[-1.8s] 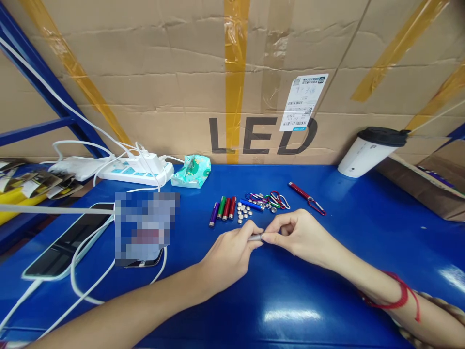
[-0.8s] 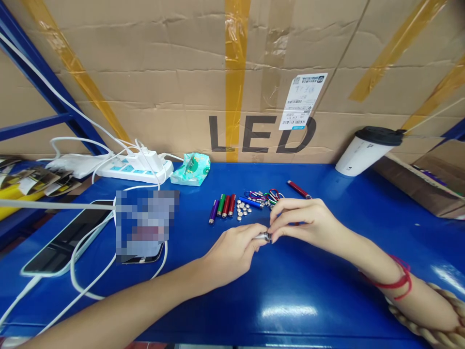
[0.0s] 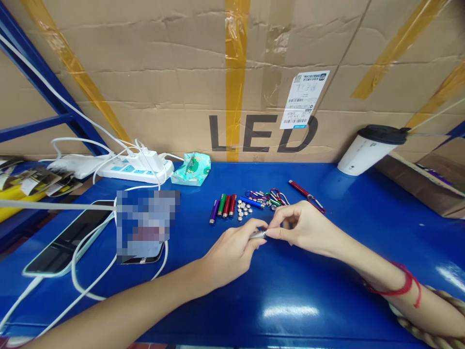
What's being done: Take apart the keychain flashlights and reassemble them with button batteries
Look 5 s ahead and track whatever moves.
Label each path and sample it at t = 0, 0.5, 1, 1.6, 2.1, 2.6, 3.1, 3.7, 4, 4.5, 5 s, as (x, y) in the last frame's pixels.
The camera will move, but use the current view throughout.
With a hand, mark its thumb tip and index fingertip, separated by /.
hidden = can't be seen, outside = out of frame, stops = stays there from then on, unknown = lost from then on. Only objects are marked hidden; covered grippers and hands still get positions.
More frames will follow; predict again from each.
silver flashlight body: (257, 235) (255, 233) (257, 234) (256, 241) (254, 243) (255, 240) (254, 236) (248, 221) (248, 219) (243, 221) (247, 233)
small metal end cap: (265, 235) (263, 232) (267, 234) (267, 242) (263, 244) (262, 240) (263, 235) hidden hidden hidden hidden
left hand: (260, 238)/(268, 231) (258, 235)/(264, 235) (261, 237)/(266, 236) (260, 244)/(257, 246) (254, 244)/(255, 247) (254, 242)/(254, 248) (259, 237)/(260, 238) (252, 222)/(253, 217) (252, 223)/(255, 216) (260, 225)/(250, 226) (266, 234)/(247, 239)
right hand: (262, 232)/(270, 237) (259, 234)/(270, 239) (266, 235)/(269, 235) (268, 241)/(269, 244) (267, 243)/(270, 243) (263, 239)/(269, 254) (262, 232)/(273, 254) (297, 204)/(311, 217) (276, 205)/(279, 200) (275, 210)/(275, 209) (277, 212)/(276, 210)

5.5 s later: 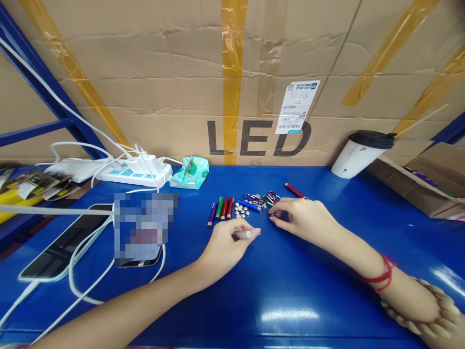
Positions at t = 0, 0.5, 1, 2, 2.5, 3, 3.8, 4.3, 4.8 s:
silver flashlight body: (243, 235) (240, 232) (237, 229) (253, 226) (255, 237) (254, 235) (237, 213) (237, 217) (238, 217)
small metal end cap: hidden (272, 217) (265, 218) (263, 224) (265, 235) (263, 233) (242, 206) hidden hidden
left hand: (260, 229)/(256, 238) (256, 225)/(236, 239) (251, 221)/(232, 237) (255, 229)/(262, 232) (258, 239)/(264, 243) (255, 237)/(260, 242) (242, 214)/(245, 225) (244, 213)/(240, 230) (246, 214)/(241, 231)
right hand: (274, 216)/(272, 216) (276, 218)/(269, 212) (266, 220)/(265, 216) (264, 223)/(266, 223) (262, 232)/(269, 237) (256, 239)/(266, 240) (264, 207)/(263, 206) (272, 208)/(275, 190) (283, 209)/(283, 211)

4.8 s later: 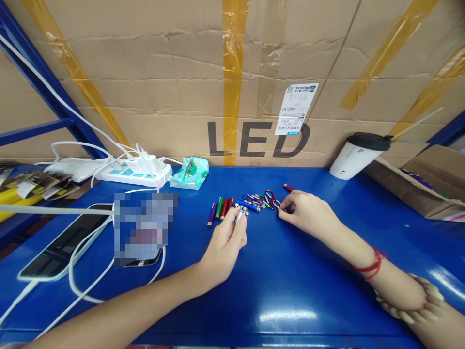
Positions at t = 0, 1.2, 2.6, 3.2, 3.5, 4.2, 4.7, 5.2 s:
silver flashlight body: (238, 217) (238, 221) (250, 231) (245, 225) (250, 227) (293, 191) stops
silver carabiner clip: (278, 206) (254, 226) (259, 215) (262, 223) (270, 237) (294, 216) (307, 205) (307, 205)
left hand: (246, 214)/(241, 231) (248, 222)/(244, 227) (256, 231)/(258, 235) (251, 225)/(253, 222) (254, 228)/(248, 222) (246, 228)/(246, 213) (248, 231)/(252, 227) (253, 225)/(255, 225)
right hand: (282, 210)/(282, 211) (261, 233)/(249, 220) (266, 221)/(256, 214) (257, 233)/(247, 201) (257, 228)/(243, 217) (299, 196)/(295, 189) (258, 220)/(250, 213) (264, 212)/(259, 208)

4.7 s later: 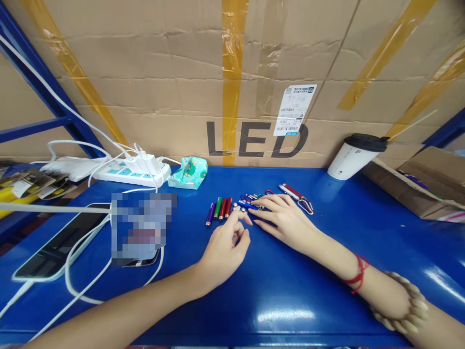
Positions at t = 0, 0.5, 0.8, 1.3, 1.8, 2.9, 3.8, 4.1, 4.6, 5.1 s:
blue flashlight body: (248, 205) (255, 205) (243, 222) (237, 217) (238, 215) (246, 222) (256, 246) (253, 250) (250, 251) (241, 237)
left hand: (246, 231)/(251, 227) (251, 225)/(254, 225) (244, 213)/(248, 212) (245, 213)/(243, 230) (244, 215)/(245, 226) (250, 222)/(251, 231) (266, 251)/(260, 252) (263, 251)/(257, 254) (261, 250)/(244, 260) (253, 233)/(239, 246)
right hand: (256, 220)/(248, 212) (262, 212)/(258, 208) (252, 228)/(245, 219) (250, 230)/(242, 213) (254, 224)/(253, 224) (259, 223)/(254, 223) (251, 224)/(239, 208) (251, 225)/(238, 214) (252, 223)/(248, 223) (252, 230)/(251, 228)

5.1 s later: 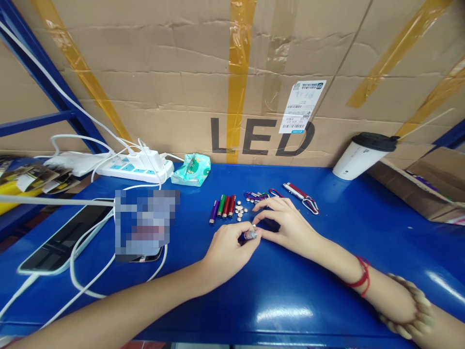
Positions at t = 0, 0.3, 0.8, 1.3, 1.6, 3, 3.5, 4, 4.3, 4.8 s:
silver button battery: (254, 226) (259, 215) (250, 230) hidden hidden hidden hidden hidden hidden hidden
right hand: (256, 228)/(255, 226) (261, 217)/(259, 217) (258, 236)/(249, 236) (255, 224)/(245, 209) (254, 225)/(244, 212) unknown

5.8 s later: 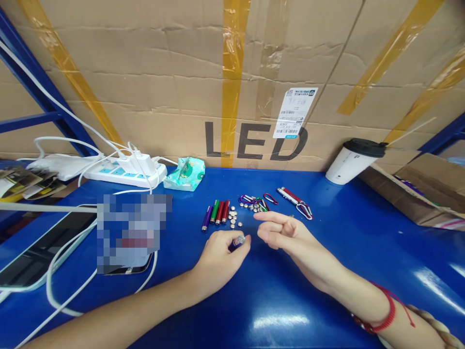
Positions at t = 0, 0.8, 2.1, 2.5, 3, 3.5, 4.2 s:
right hand: (257, 233)/(253, 216) (262, 234)/(253, 217) (283, 223)/(291, 232) (288, 224)/(302, 242) (286, 229)/(301, 251) (287, 237)/(296, 253) (276, 265)/(278, 272)

